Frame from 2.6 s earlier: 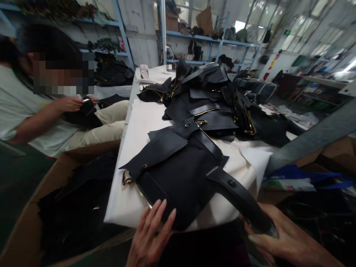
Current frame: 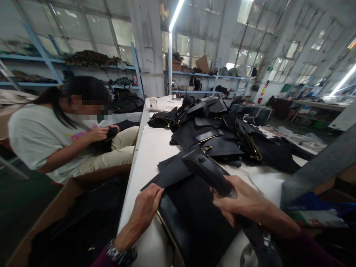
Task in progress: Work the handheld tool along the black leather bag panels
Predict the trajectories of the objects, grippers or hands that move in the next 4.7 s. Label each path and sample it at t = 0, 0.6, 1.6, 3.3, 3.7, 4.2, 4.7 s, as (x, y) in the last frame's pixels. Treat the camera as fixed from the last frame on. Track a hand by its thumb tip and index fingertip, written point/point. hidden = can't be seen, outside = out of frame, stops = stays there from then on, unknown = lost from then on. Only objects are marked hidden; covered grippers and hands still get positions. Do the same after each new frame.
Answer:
black handheld tool: (210, 172) (242, 181) (237, 187) outside (272, 249) (318, 261) outside
black bag panel with gold frame: (192, 211) (194, 203) (194, 219) (183, 214) (182, 216) (189, 218) hidden
left hand: (165, 191)/(165, 198) (192, 164)/(194, 164) (186, 176)/(187, 178) outside outside outside unknown
right hand: (212, 202)/(214, 199) (249, 209)/(246, 209) (245, 217)/(246, 217) outside outside outside outside

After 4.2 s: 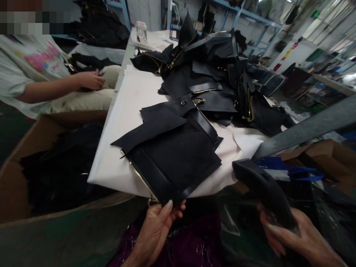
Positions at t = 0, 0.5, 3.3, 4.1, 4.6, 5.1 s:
black handheld tool: (264, 191) (205, 219) hidden (221, 113) (222, 103) (211, 140)
black bag panel with gold eyelet: (197, 122) (197, 122) (188, 141) (188, 143) (187, 143) (180, 152)
right hand: (263, 211)/(259, 212) outside/(209, 241) unknown

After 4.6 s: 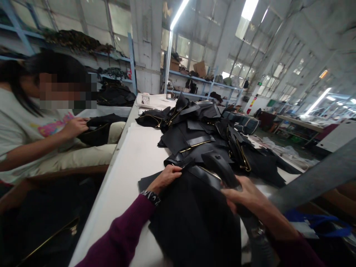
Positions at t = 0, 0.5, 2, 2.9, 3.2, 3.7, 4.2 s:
black handheld tool: (224, 172) (222, 216) (280, 253) (230, 264) (227, 242) outside outside
black bag panel with gold eyelet: (192, 211) (186, 230) (161, 228) (156, 226) (154, 229) (159, 220) (157, 227)
left hand: (186, 173)/(186, 177) (154, 213)/(160, 202) (136, 171)/(137, 172) (186, 257)/(192, 262) (186, 260)/(194, 263) (187, 253)/(196, 253) outside
right hand: (220, 191)/(222, 192) (232, 264)/(232, 255) outside outside outside outside unknown

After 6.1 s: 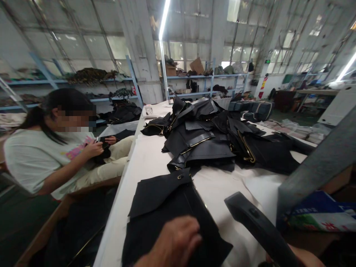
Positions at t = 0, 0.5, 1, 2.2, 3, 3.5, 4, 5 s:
black handheld tool: hidden hidden hidden outside outside (226, 260) outside (251, 245)
black bag panel with gold eyelet: (167, 211) (169, 217) (158, 240) (142, 199) (156, 232) (155, 231) stops
left hand: (195, 233)/(195, 230) (173, 178)/(171, 179) (163, 192)/(168, 192) (176, 224)/(185, 217) outside/(195, 254) (191, 261)/(197, 254) outside/(194, 263) (191, 256)/(192, 245)

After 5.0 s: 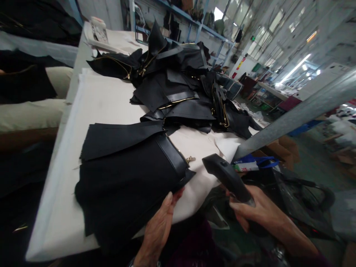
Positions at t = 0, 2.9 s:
black handheld tool: (228, 178) (209, 159)
black bag panel with gold eyelet: (131, 178) (149, 176)
left hand: (171, 193)/(172, 186) (142, 137)/(146, 134)
right hand: (229, 203)/(228, 202) (214, 187)/(208, 180)

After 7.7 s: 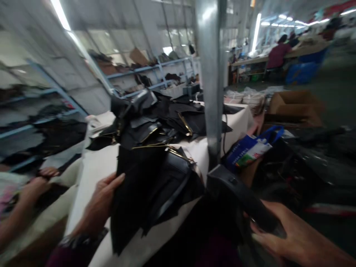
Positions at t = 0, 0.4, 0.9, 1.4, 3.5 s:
black handheld tool: (245, 199) (154, 189) (84, 195) (97, 197) (214, 174)
black leather bag panels with gold trim: (153, 189) (133, 196) (110, 214) (112, 213) (127, 197)
left hand: (129, 177)/(130, 175) (97, 192)/(102, 180) (85, 203)/(95, 188) (82, 206)/(87, 191) (172, 218)/(171, 193)
right hand: (250, 232)/(253, 227) (156, 225)/(157, 218) (84, 225)/(95, 217) (92, 234)/(109, 221) (212, 201)/(220, 199)

